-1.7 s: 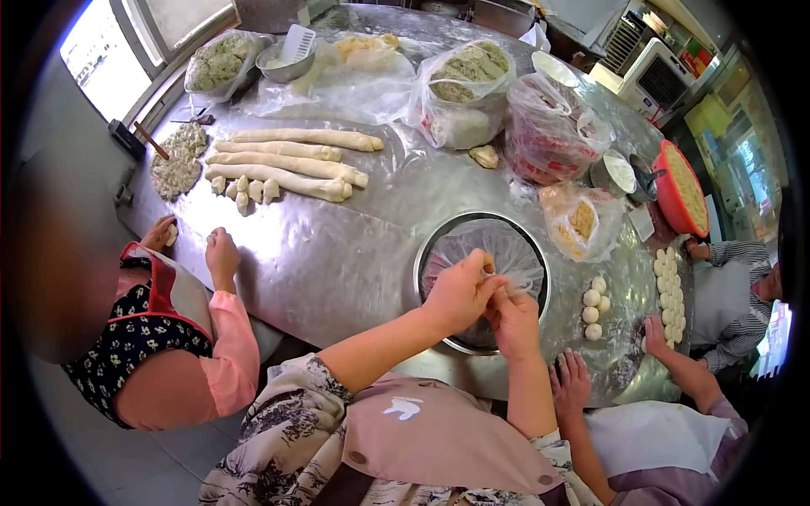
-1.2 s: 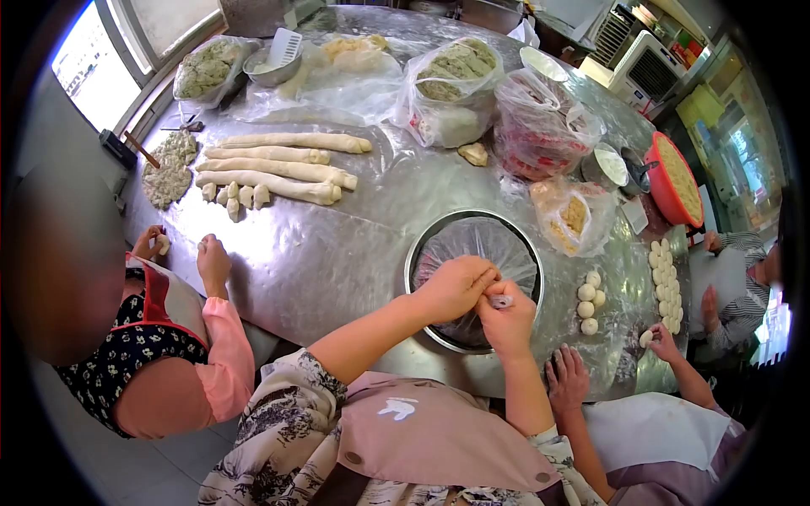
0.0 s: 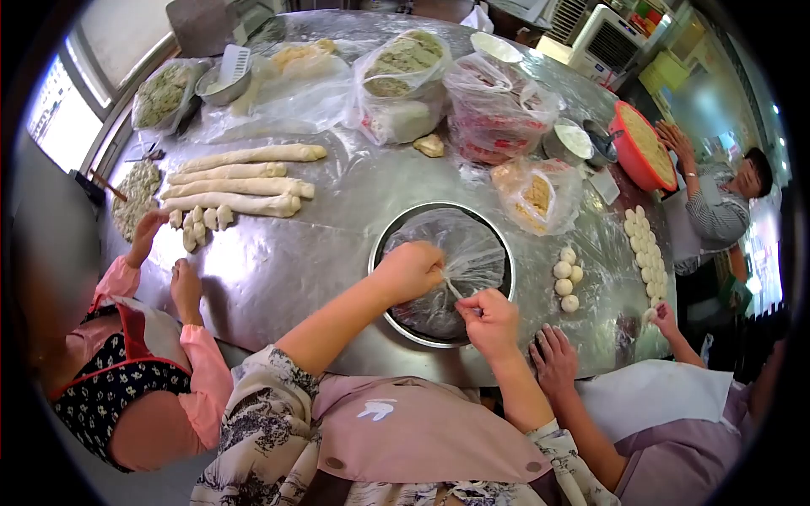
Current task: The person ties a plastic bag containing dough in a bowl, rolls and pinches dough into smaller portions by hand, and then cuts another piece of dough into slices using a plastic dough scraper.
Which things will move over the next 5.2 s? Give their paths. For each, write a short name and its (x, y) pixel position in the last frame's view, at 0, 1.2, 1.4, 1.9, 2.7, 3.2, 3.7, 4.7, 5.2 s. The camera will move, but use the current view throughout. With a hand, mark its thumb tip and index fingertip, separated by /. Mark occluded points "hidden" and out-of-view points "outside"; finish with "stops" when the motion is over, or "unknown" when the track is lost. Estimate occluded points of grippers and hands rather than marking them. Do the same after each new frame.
round metal bowl: (442, 275) (442, 273) (445, 272) (479, 279) (595, 259) (633, 253) (656, 244) hidden hidden
clear plastic bag with dark contents: (445, 271) (440, 271) (443, 269) (478, 276) (596, 257) (634, 251) (663, 243) hidden hidden
long dough log: (232, 202) (232, 202) (232, 202) (232, 202) (232, 202) (232, 202) (232, 202) (240, 187) (243, 189)
left hand: (436, 272)/(439, 264) (382, 306)/(389, 288) (383, 303)/(393, 284) (413, 309)/(422, 284) (548, 258)/(556, 244) (605, 237)/(603, 230) (649, 235)/(642, 219) (312, 220)/(304, 193) (310, 191)/(300, 180)
right hand: (460, 306)/(467, 304) (474, 325)/(465, 314) (475, 322)/(476, 310) (507, 330)/(506, 318) (605, 323)/(603, 308) (638, 307)/(632, 295) (660, 297)/(653, 287) (460, 272)/(452, 271) (471, 283)/(465, 283)

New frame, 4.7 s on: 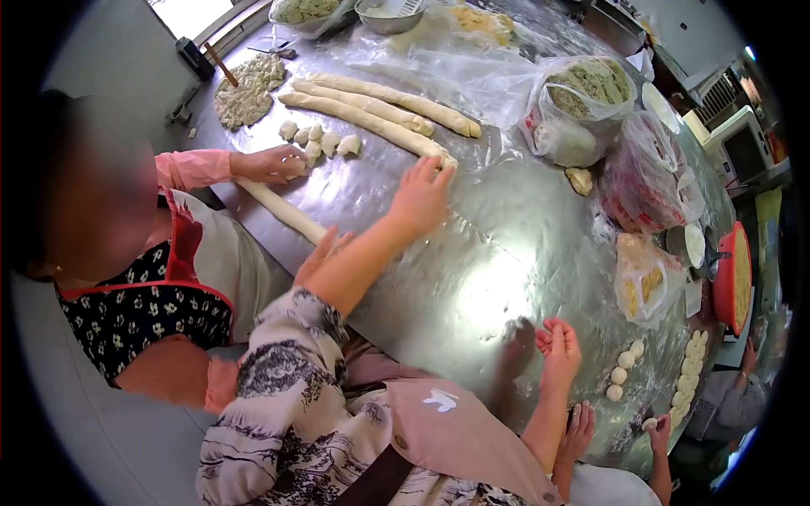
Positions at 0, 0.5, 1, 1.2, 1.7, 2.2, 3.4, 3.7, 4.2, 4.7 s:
long dough log: (370, 123) (370, 126) (413, 154) (499, 265) (501, 289) (496, 293) (487, 320) (470, 315) (422, 317) (390, 305)
left hand: (445, 201)/(449, 169) (452, 168)/(444, 150) (543, 125)/(527, 147) (607, 343)/(599, 319) (503, 299)/(523, 259) (498, 312)/(478, 282) (499, 354)/(510, 325) (482, 342)/(466, 322) (516, 355)/(530, 321) (536, 339)/(542, 319)
right hand: (559, 326)/(552, 320) (558, 337)/(552, 333) (562, 339)/(554, 335) (583, 351)/(571, 341) (570, 366)/(589, 361) (552, 359)/(569, 354) (543, 389)/(568, 376) (558, 368)/(578, 356) (556, 357)/(571, 350) (538, 349)/(543, 350)

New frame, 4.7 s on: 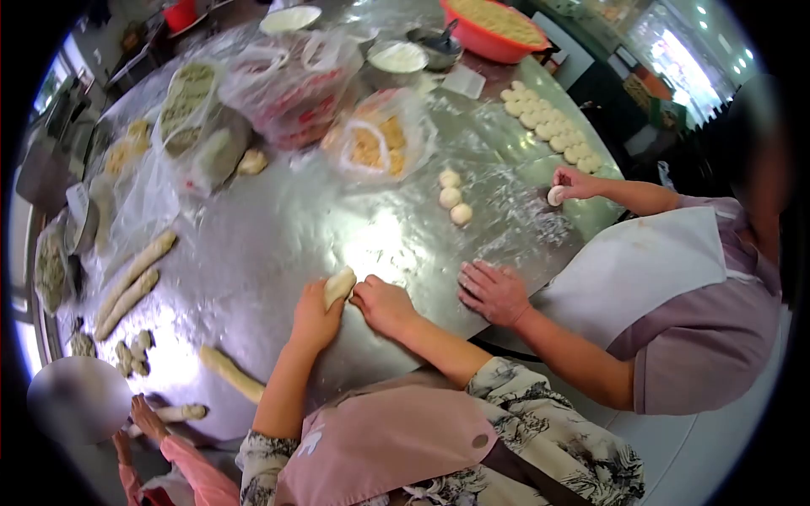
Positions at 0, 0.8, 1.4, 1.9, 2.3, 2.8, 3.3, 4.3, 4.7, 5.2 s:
long dough log: (272, 386) (266, 400) (268, 401) (263, 400) (258, 397) (259, 399) (257, 398) (264, 393) (260, 390) (258, 390)
small dough piece: hidden hidden hidden hidden hidden (355, 261) (267, 201) stops
small dough piece: hidden hidden hidden hidden hidden hidden hidden (335, 276) (275, 227) (275, 227)
left hand: (338, 299)/(327, 281) (365, 326)/(353, 294) (367, 324)/(362, 316) (357, 322)/(355, 318) (345, 331)/(348, 324) (358, 343)/(354, 336) (332, 322)/(281, 282) (341, 324)/(339, 319) (335, 322)/(289, 275) (324, 327)/(312, 302)
right hand: (353, 300)/(359, 294) (338, 307)/(345, 301) (337, 311)/(349, 305) (327, 316)/(337, 308) (325, 319)/(334, 310) (330, 267)/(346, 261) (300, 276)/(298, 258) (310, 280)/(323, 274) (293, 230)/(297, 222) (296, 313)/(300, 302)

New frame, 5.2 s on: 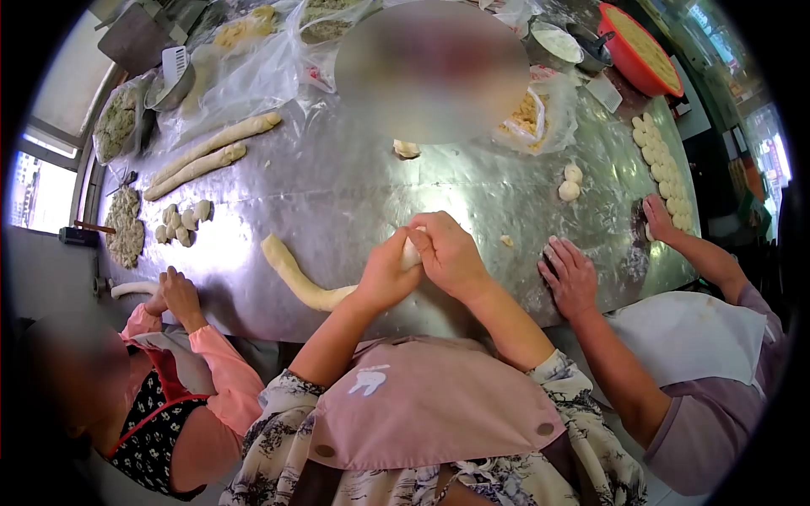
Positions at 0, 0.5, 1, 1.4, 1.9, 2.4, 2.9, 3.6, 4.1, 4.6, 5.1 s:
long dough log: (327, 300) (330, 297) (333, 285) (333, 286) (336, 287) (344, 278) (341, 278) (349, 278) (350, 276) (353, 279) (363, 279)
small dough piece: hidden (431, 236) (418, 159) stops
small dough piece: hidden hidden hidden hidden (425, 244) (457, 178) (438, 152) stops
small dough piece: hidden hidden hidden hidden hidden hidden hidden (438, 223) (430, 177) stops
small dough piece: hidden hidden hidden hidden hidden hidden hidden hidden hidden (433, 247) (410, 190)
left hand: (422, 261)/(421, 232) (430, 258)/(427, 252) (437, 255)/(417, 197) (422, 258)/(419, 215) (427, 264)/(425, 253) (441, 274)/(436, 228) (420, 266)/(414, 215) (434, 269)/(433, 262) (435, 254)/(393, 188) (435, 267)/(434, 254) (446, 272)/(441, 240)
right hand: (410, 236)/(417, 227) (413, 230)/(426, 228) (443, 179)/(452, 157) (414, 238)/(419, 231) (408, 242)/(423, 237) (455, 170)/(458, 166) (415, 241)/(420, 234) (418, 220)/(435, 215) (403, 255)/(409, 233) (414, 245)/(427, 239) (437, 198)/(455, 170)

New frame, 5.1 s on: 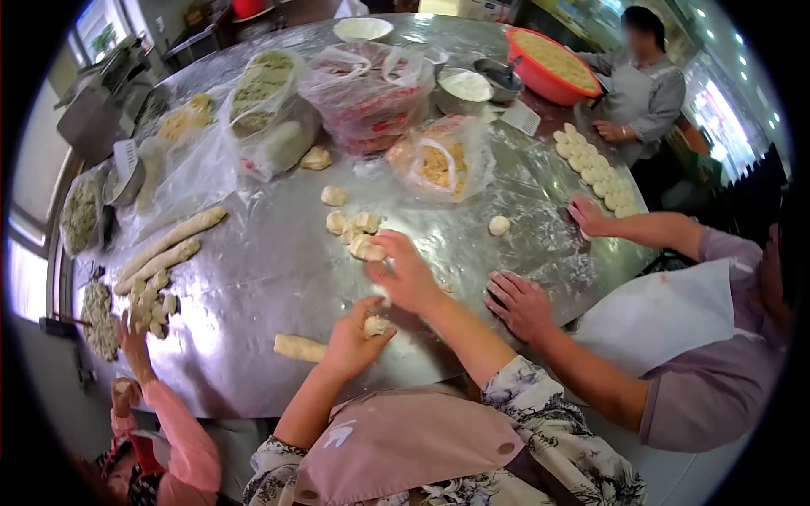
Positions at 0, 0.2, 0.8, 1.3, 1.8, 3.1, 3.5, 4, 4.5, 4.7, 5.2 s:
long dough log: (319, 350) (312, 351) (311, 351) (319, 349) (315, 348) (314, 342) (315, 347) (351, 340) (352, 329) (349, 327) (347, 318)
small dough piece: (347, 263) (338, 247) stops
small dough piece: hidden hidden (369, 313) (357, 240) (307, 238) stops
small dough piece: hidden hidden hidden hidden (377, 306) (318, 215) stops
left hand: (390, 331)/(380, 303) (392, 322)/(343, 266) (378, 330)/(375, 319) (384, 336)/(376, 307) (375, 328)/(365, 291) (372, 321)/(332, 269) (370, 329)/(372, 314) (382, 339)/(378, 321) (372, 330)/(363, 296) (369, 326)/(363, 311) (361, 326)/(354, 297)
right hand: (366, 268)/(377, 239) (355, 313)/(351, 288) (349, 317)/(361, 307) (355, 253)/(363, 230) (356, 310)/(362, 302) (349, 317)/(348, 301) (344, 310)/(354, 304) (360, 257)/(363, 244) (341, 313)/(350, 303) (335, 316)/(346, 309) (339, 261)/(352, 229)

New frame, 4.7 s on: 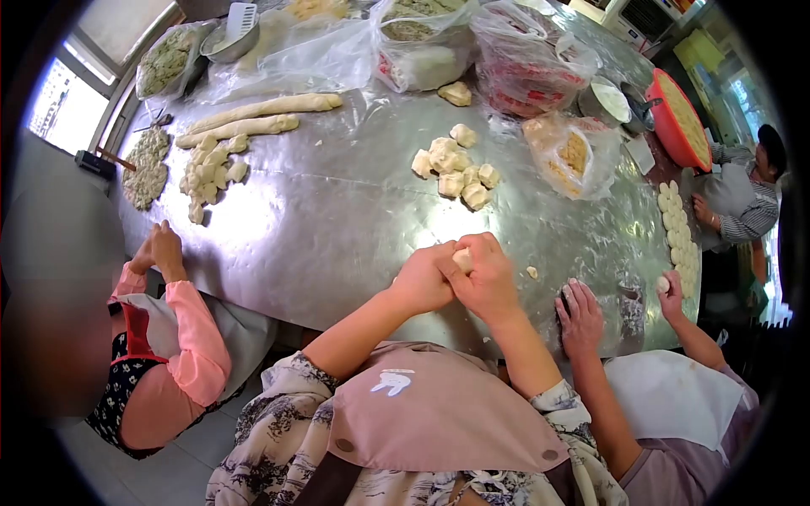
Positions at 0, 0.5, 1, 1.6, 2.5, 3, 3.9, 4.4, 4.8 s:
long dough log: (449, 268) (443, 259) (438, 261) (444, 273) (433, 272) (435, 264) (437, 278) (443, 285) hidden
small dough piece: hidden hidden hidden hidden (450, 261) (447, 228) (456, 219) stops
small dough piece: hidden hidden hidden hidden hidden hidden (454, 261) (412, 233) (412, 233)
left hand: (465, 276)/(465, 259) (453, 272)/(459, 240) (446, 273)/(447, 247) (454, 289)/(455, 261) (444, 279)/(443, 271) (446, 281)/(427, 205) (445, 286)/(448, 281) (452, 301)/(453, 267) (454, 276)/(447, 233)
right hand: (447, 252)/(460, 249) (467, 200)/(492, 176) (445, 240)/(453, 238) (453, 216)/(473, 199) (430, 255)/(448, 250) (461, 230)/(474, 210) (436, 257)/(452, 252) (508, 249)/(525, 230) (529, 260)/(534, 251)

